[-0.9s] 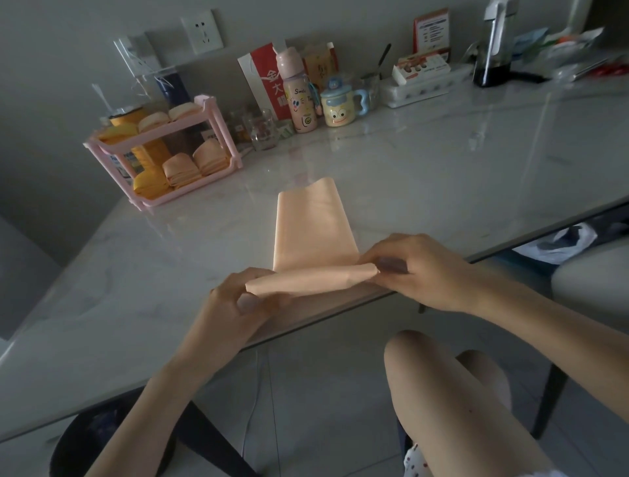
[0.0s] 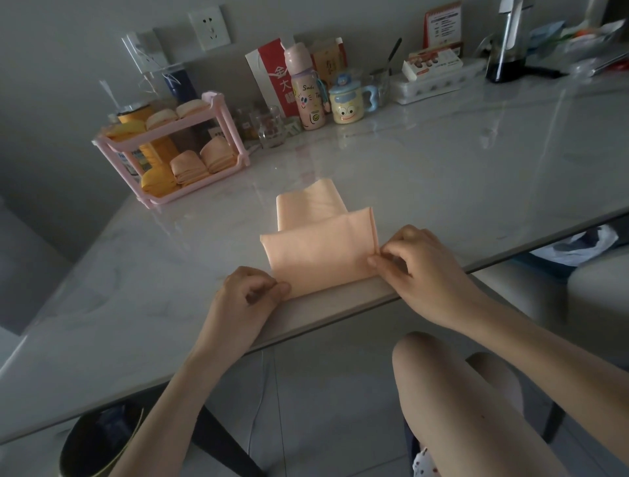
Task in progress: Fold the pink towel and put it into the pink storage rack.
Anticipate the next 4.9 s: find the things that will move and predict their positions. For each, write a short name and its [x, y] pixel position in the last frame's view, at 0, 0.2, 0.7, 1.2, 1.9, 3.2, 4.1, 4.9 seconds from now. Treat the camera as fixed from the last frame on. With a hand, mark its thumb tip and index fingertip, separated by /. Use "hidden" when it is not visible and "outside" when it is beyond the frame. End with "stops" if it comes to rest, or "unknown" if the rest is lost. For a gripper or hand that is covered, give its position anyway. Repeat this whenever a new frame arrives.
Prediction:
peach-pink towel: [318, 243] [318, 241] [320, 238] [317, 226] [319, 224] [319, 244] [312, 239] [309, 242]
left hand: [287, 284]/[287, 296] [285, 273]/[277, 296] [286, 279]/[278, 270] [314, 245]/[314, 228] [334, 256]/[317, 225] [291, 257]/[276, 295] [288, 262]/[295, 239] [326, 281]/[298, 246]
right hand: [366, 255]/[380, 269] [358, 246]/[384, 263] [367, 255]/[379, 237] [314, 251]/[309, 231] [313, 279]/[299, 230] [346, 237]/[359, 214] [307, 282]/[309, 230] [304, 264]/[308, 234]

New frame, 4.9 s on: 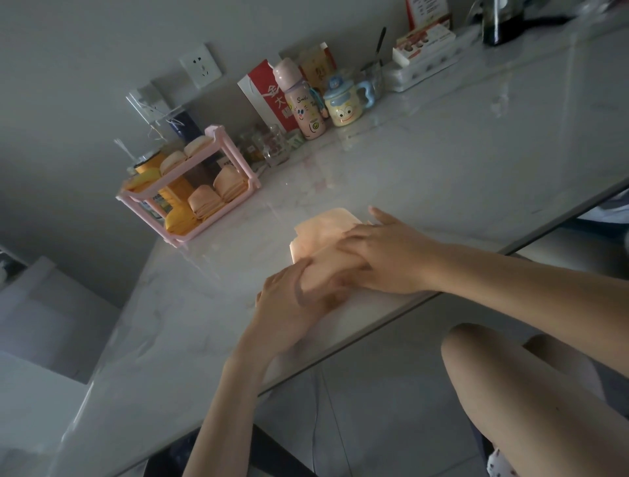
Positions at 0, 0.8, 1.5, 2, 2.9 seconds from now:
peach-pink towel: [329, 254] [339, 263] [336, 248] [337, 239] [307, 216]
left hand: [353, 292]/[320, 259] [310, 292]/[316, 294] [303, 266]/[298, 294] [318, 225]/[307, 244] [286, 211]/[290, 206]
right hand: [328, 278]/[327, 245] [370, 260]/[372, 258] [361, 231]/[374, 214] [369, 229]/[373, 226] [315, 220]/[312, 209]

